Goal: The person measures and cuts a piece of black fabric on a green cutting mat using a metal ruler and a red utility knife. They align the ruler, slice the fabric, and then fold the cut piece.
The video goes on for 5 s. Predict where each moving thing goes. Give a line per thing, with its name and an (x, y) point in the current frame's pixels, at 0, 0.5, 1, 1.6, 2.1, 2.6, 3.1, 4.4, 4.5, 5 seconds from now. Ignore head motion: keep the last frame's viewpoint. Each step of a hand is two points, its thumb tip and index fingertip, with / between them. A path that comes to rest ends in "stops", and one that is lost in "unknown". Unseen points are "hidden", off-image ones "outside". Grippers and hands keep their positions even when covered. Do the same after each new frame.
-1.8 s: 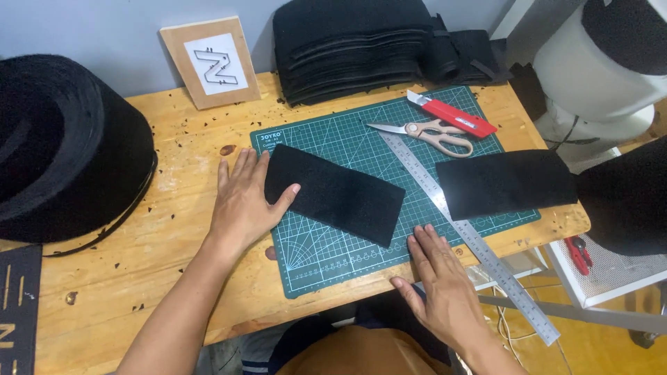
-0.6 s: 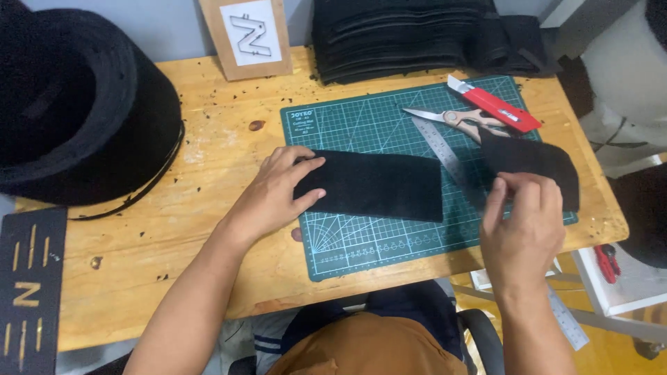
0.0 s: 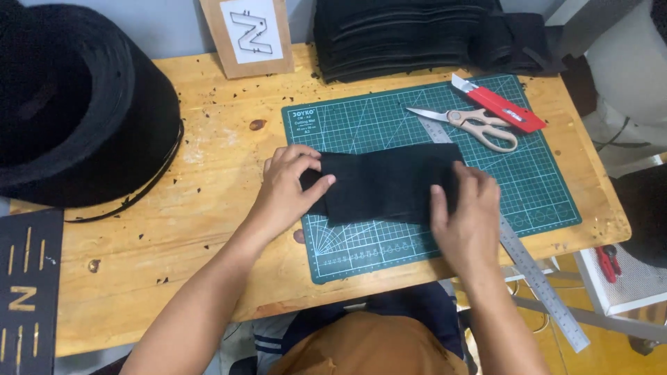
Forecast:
curved black fabric piece: (392, 184) (380, 183) (372, 181) (367, 181) (366, 181) (363, 181) (365, 181) (364, 177) (362, 175) (367, 159)
left hand: (330, 182)/(321, 175) (309, 170)/(304, 163) (305, 167)/(298, 162) (298, 169)/(293, 165) (295, 166)/(290, 173) (294, 171)/(290, 152) (304, 186)/(295, 167) (312, 183)/(298, 153) (311, 179)/(298, 153) (312, 171)/(298, 153)
right hand: (436, 187)/(456, 165) (449, 189)/(461, 157) (444, 195)/(457, 163) (437, 194)/(437, 178) (438, 190)/(437, 172) (431, 192)/(448, 186) (428, 203)/(435, 187) (384, 206)/(394, 173) (380, 206)/(389, 171) (398, 181)/(387, 157)

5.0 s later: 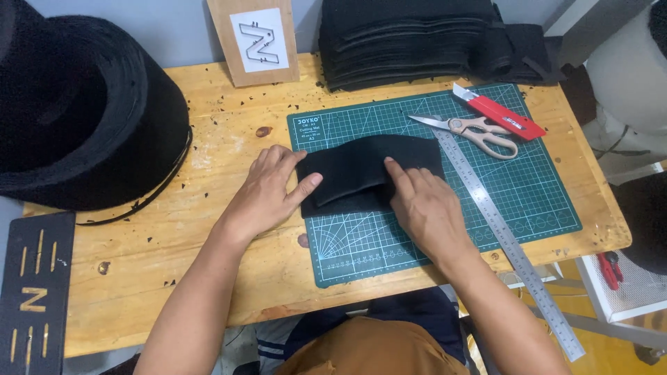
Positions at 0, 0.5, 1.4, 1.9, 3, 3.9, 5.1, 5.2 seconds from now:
flat black fabric rectangle: (367, 194) (369, 189) (373, 189) (382, 195) (380, 201) (356, 227) (338, 197) (338, 197)
curved black fabric piece: (371, 167) (395, 126) (513, 134) (508, 129) stops
left hand: (317, 178)/(304, 160) (317, 192)/(304, 162) (318, 189)/(305, 172) (318, 192)/(316, 181) (315, 199)/(313, 184) (320, 233)/(308, 240) (321, 189)/(317, 147) (320, 189)/(315, 147)
right hand: (401, 189)/(391, 165) (452, 129)/(444, 114) (538, 178)/(541, 142) (454, 212)/(455, 180) (407, 243)/(409, 209) (365, 248)/(368, 209) (346, 291)/(322, 272) (347, 290)/(322, 272)

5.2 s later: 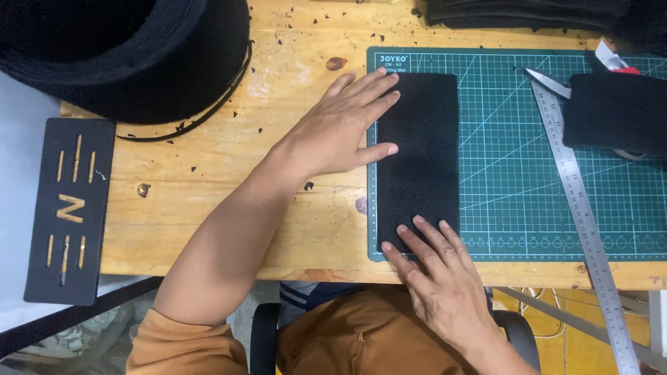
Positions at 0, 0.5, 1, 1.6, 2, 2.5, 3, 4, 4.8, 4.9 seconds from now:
left hand: (395, 149)/(399, 95) (387, 142)/(392, 85) stops

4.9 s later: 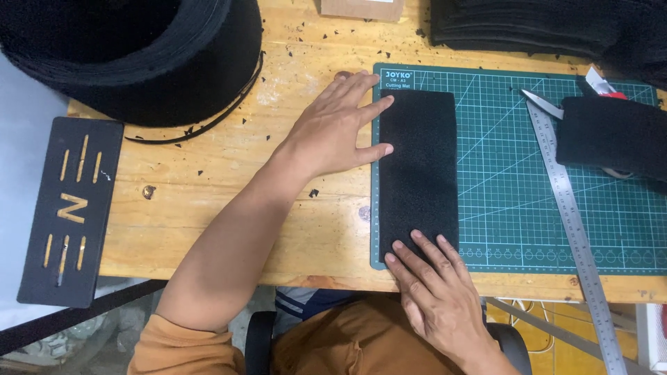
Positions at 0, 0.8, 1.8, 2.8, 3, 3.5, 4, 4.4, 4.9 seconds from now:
left hand: (391, 149)/(392, 99) (401, 159)/(392, 99) (415, 148)/(428, 104) (437, 152)/(442, 106) (446, 156)/(446, 106) stops
right hand: (404, 288)/(387, 257) (404, 289)/(386, 258) (406, 287)/(387, 259) (406, 290)/(386, 257) (405, 289)/(387, 258) (415, 245)/(412, 226) (398, 249)/(389, 227) (384, 269)/(391, 225) (375, 280)/(391, 228)

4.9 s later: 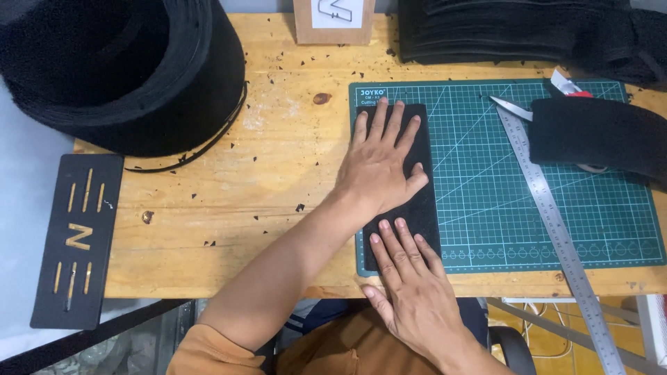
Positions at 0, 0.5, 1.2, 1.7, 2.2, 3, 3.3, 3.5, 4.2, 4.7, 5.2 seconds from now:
right hand: (361, 286)/(372, 235) (361, 285)/(373, 233) (361, 286)/(373, 235) (363, 297)/(374, 247) (366, 300)/(373, 253) (366, 299)/(371, 252) (366, 299)/(371, 252) (365, 299)/(373, 253) (369, 305)/(380, 267) (372, 302)/(380, 265) (374, 301)/(382, 266)

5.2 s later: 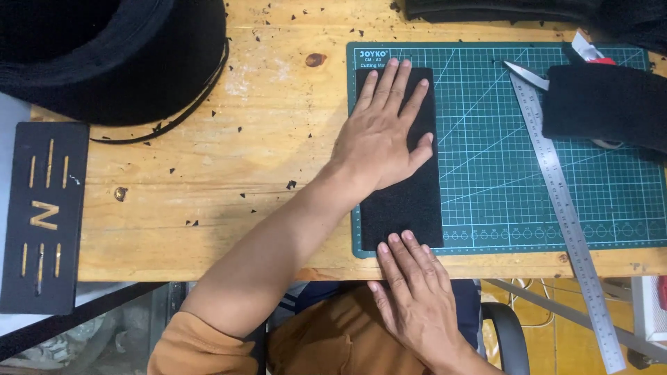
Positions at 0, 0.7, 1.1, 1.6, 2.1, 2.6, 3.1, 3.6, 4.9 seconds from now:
flat black fabric rectangle: (398, 157) (399, 157) (397, 157) (398, 157) (397, 152) (388, 154) (402, 138) (403, 146) (398, 157)
left hand: (433, 132)/(425, 79) (433, 130)/(425, 78) (433, 131)/(425, 79) (433, 131)/(425, 79) (406, 111)/(364, 77) (383, 149)/(421, 139) (401, 127)/(390, 97) (410, 149)/(412, 104) (423, 147)/(412, 89)
right hand: (371, 282)/(380, 247) (372, 282)/(381, 248) (372, 288)/(380, 257) (371, 288)/(380, 254) (442, 232)/(448, 210) (461, 154)/(487, 131) (379, 235)/(374, 201) (413, 255)/(404, 228) (374, 277)/(370, 240)

